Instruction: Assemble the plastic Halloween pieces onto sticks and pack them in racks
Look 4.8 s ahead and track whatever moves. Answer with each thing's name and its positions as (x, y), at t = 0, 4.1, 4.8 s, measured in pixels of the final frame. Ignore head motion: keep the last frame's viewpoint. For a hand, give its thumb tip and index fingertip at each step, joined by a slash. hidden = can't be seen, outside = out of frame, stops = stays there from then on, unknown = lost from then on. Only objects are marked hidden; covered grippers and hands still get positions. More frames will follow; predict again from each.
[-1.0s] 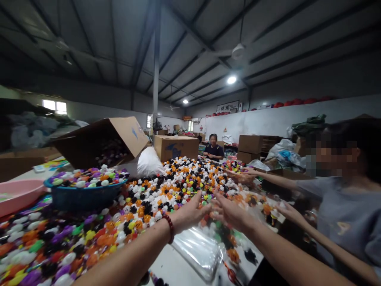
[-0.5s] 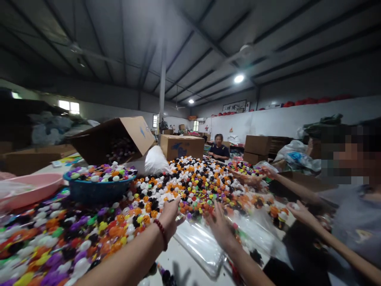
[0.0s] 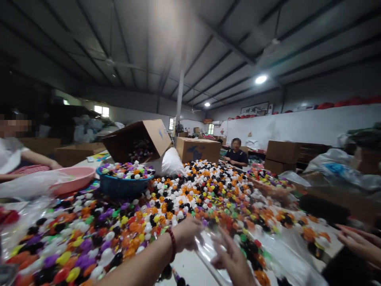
black Halloween toy on a stick: (180, 280) (180, 280) (187, 285)
right hand: (212, 238)/(211, 228) (218, 244)/(218, 248) (193, 281)/(177, 279)

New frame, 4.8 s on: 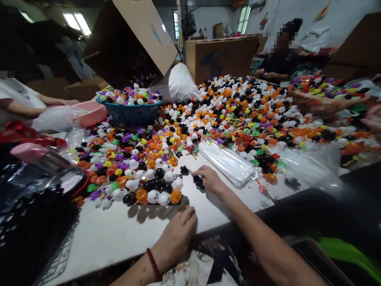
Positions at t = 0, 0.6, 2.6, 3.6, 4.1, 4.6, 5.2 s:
black rack of Halloween toy sticks: (154, 188) (154, 188) (144, 187) (149, 188) (144, 188) (135, 189) (141, 188)
black Halloween toy on a stick: (199, 182) (195, 181) (205, 169) (179, 174) hidden hidden hidden
white skull toy stick with red piece: hidden hidden hidden hidden hidden (192, 148) (194, 160)
left hand: (188, 229)/(199, 220) (167, 233)/(176, 224) (176, 188)/(181, 180) (179, 189)/(181, 176) (182, 189)/(184, 177) (172, 203)/(178, 185) (178, 194)/(180, 181)
right hand: (205, 179)/(192, 177) (203, 185)/(202, 183) (195, 176)/(198, 177) (180, 187)/(176, 185) (179, 185)/(177, 185) (192, 154)/(193, 156) (184, 171)/(186, 171)

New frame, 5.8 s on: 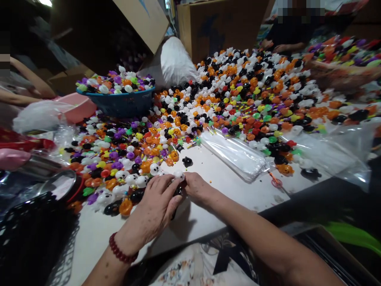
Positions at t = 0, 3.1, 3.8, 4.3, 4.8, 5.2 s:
black rack of Halloween toy sticks: (140, 193) hidden (147, 233) stops
clear plastic bag: (232, 155) (232, 155) (232, 155) (238, 152) (242, 153) (254, 154)
right hand: (181, 185)/(178, 186) (227, 151)/(228, 141) (238, 149)/(238, 150) (234, 148)/(235, 148) (245, 144)/(243, 147) (249, 122)/(249, 129)

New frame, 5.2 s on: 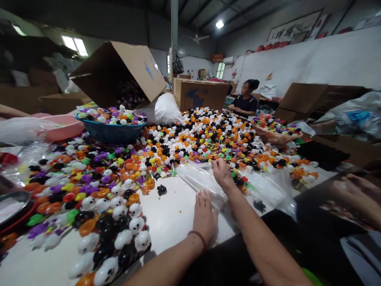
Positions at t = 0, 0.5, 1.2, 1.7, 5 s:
clear plastic bag: (201, 180) (192, 199) (198, 205) (193, 207) hidden
left hand: (214, 210)/(208, 193) (195, 209)/(193, 205) (196, 230)/(197, 232) (192, 210)/(190, 206) unknown
right hand: (212, 160)/(213, 165) (201, 199)/(198, 203) (207, 189)/(210, 192) (186, 219)/(192, 224) unknown

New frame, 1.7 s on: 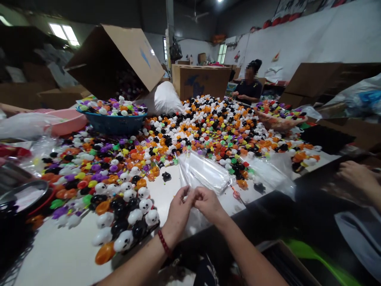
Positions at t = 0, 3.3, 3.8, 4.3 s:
black rack of Halloween toy sticks: (125, 219) hidden hidden (144, 219)
clear plastic bag: (195, 189) hidden hidden (139, 165)

